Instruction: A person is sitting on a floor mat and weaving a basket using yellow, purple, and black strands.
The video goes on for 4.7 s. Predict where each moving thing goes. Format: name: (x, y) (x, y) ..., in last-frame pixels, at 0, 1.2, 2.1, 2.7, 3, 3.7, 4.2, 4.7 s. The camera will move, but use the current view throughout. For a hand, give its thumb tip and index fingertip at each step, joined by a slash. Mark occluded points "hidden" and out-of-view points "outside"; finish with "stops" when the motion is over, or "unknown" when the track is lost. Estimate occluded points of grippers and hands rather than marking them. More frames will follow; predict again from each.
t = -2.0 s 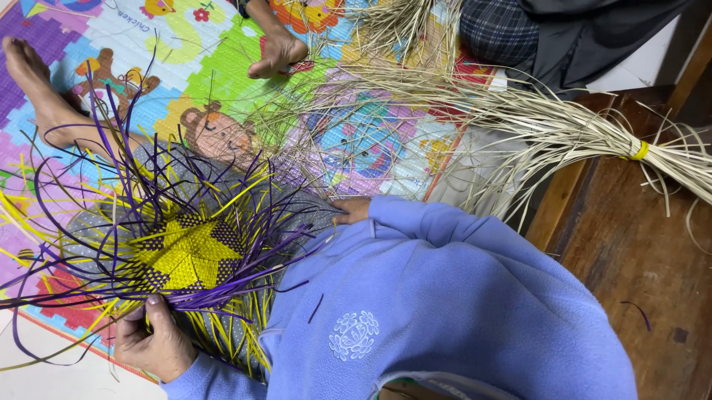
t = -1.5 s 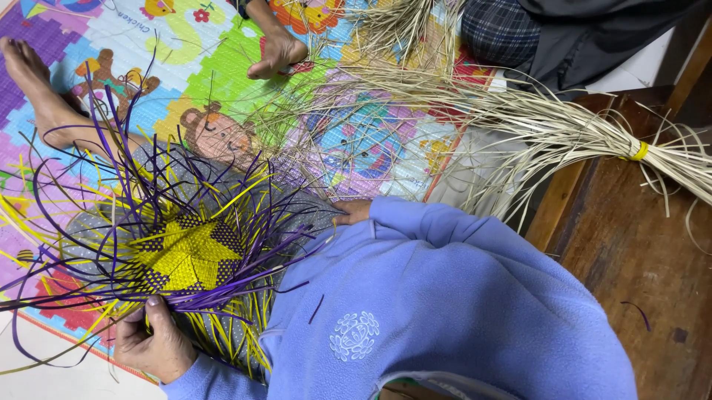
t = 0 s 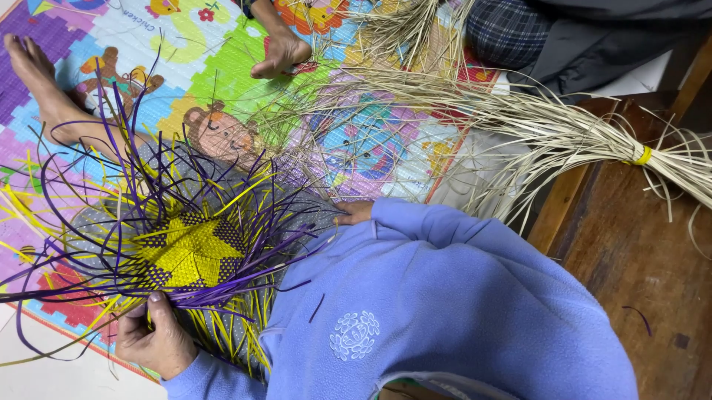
left hand: (154, 299)/(153, 304) (152, 298)/(152, 306) (152, 299)/(150, 301) (148, 301)/(149, 307) (146, 306)/(144, 313) (147, 306)/(143, 319) (145, 310)/(143, 319) (152, 311)/(145, 306)

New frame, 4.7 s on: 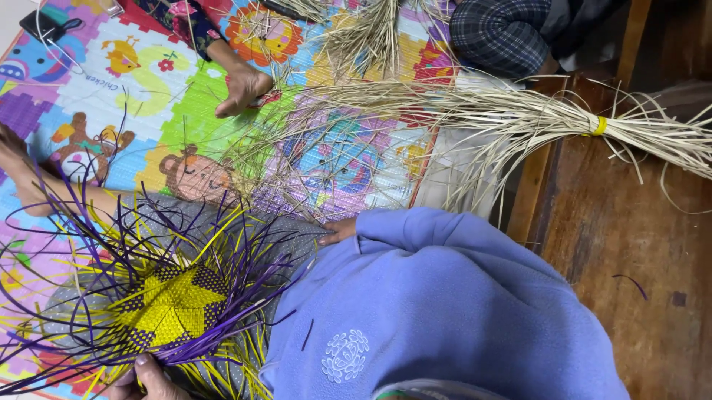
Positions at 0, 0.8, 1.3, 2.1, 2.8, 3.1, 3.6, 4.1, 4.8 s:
yellow and purple woven basket: (174, 307) (173, 305) (175, 306) (174, 304) (172, 306) (179, 314) (145, 341) (143, 342) (150, 339)
left hand: (144, 362)/(137, 359) (140, 362)/(138, 370) (140, 359)/(139, 372) (140, 358)/(141, 369) (148, 355)/(149, 360) (162, 353)/(156, 361) (153, 361)/(153, 364) (156, 359)/(149, 362) (139, 365)/(158, 363)
right hand: (323, 243)/(321, 229) (323, 242)/(322, 227) (323, 241)/(322, 232) (323, 241)/(323, 230) (326, 231)/(318, 217) (272, 248)/(258, 249) (179, 383)/(159, 379) (176, 382)/(155, 383) (181, 378)/(160, 382)

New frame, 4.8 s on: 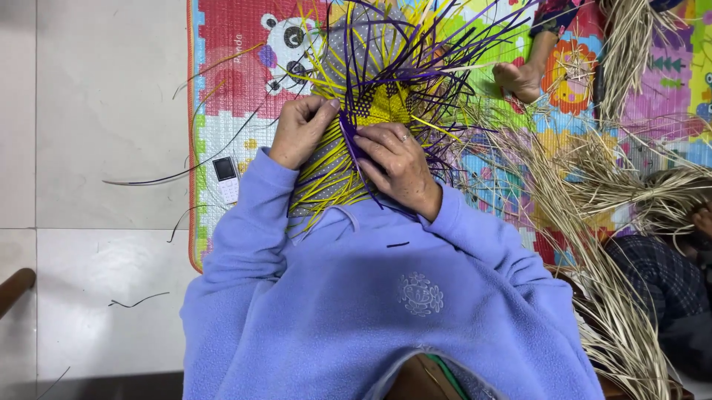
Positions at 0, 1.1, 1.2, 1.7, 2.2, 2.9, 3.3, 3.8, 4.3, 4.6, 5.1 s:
yellow and purple woven basket: (376, 111) (412, 104) (408, 107) (427, 113) (426, 114) (427, 112) (427, 112) (428, 109) (418, 113) (422, 117) (433, 119)
left hand: (335, 105)/(335, 120) (359, 124)/(347, 122) (358, 121)/(351, 120) (372, 127)/(364, 129) (370, 127)/(362, 131) (361, 124)/(347, 134) (358, 123)/(343, 136) (360, 123)/(345, 133) (357, 124)/(350, 127) (362, 128)/(359, 127) (369, 130)/(358, 141)
right hand: (355, 157)/(352, 139) (407, 134)/(398, 130) (399, 145)/(396, 139) (395, 142)/(397, 125) (395, 144)/(396, 125) (399, 147)/(401, 130) (398, 147)/(400, 130) (397, 148)/(398, 129) (394, 147)/(394, 125) (392, 151)/(395, 130) (398, 155)/(402, 135)

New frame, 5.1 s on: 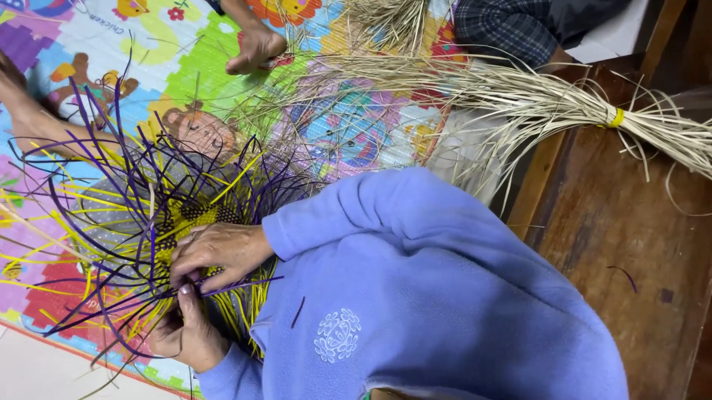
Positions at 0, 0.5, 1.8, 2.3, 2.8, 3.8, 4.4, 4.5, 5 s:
left hand: (183, 292)/(190, 305) (182, 293)/(185, 297) (181, 290)/(186, 294) (183, 293)/(181, 293) (186, 295)/(172, 290) (193, 292)/(189, 291) (194, 291)/(193, 295) (194, 291)/(196, 295) (192, 294)/(190, 297)

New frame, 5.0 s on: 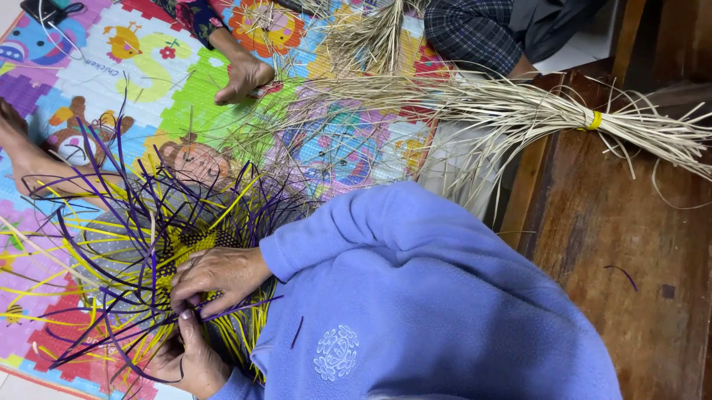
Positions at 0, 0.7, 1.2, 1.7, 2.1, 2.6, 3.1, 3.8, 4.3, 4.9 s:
yellow and purple woven basket: (195, 257) (196, 254) (194, 255) (189, 270) (175, 285) (168, 301) (157, 308) (158, 314) (161, 308) (161, 307)
left hand: (184, 316)/(182, 319) (185, 316)/(181, 316) (184, 315)/(182, 318) (194, 303)/(190, 311) (163, 314)/(177, 318) (172, 321)/(167, 325) (165, 330)/(160, 329) (166, 324)/(164, 328) (145, 331)/(171, 337) (158, 333)/(173, 337)
right hand: (209, 314)/(184, 308) (210, 313)/(186, 307) (209, 314)/(185, 308) (196, 312)/(180, 296) (186, 322)/(163, 308) (176, 334)/(154, 327) (169, 335)/(141, 334) (160, 341)/(153, 337) (168, 321)/(166, 321) (167, 323)/(164, 320)

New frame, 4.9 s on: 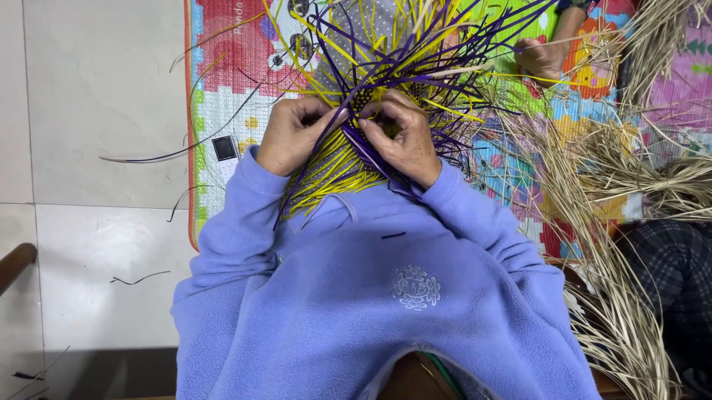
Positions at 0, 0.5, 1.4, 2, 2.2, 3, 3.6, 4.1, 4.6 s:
left hand: (342, 113)/(336, 127) (338, 120)/(334, 129) (343, 128)/(343, 123) (345, 122)/(343, 119) (340, 114)/(341, 121) (334, 107)/(338, 119) (339, 117)/(337, 121) (336, 111)/(336, 123) (353, 118)/(349, 122)
right hand: (360, 121)/(363, 118) (361, 124)/(367, 114) (357, 126)/(365, 128) (355, 137)/(365, 128) (361, 126)/(366, 121) (378, 172)/(369, 167) (363, 125)/(355, 115) (360, 120)/(357, 115) (359, 119)/(358, 116)

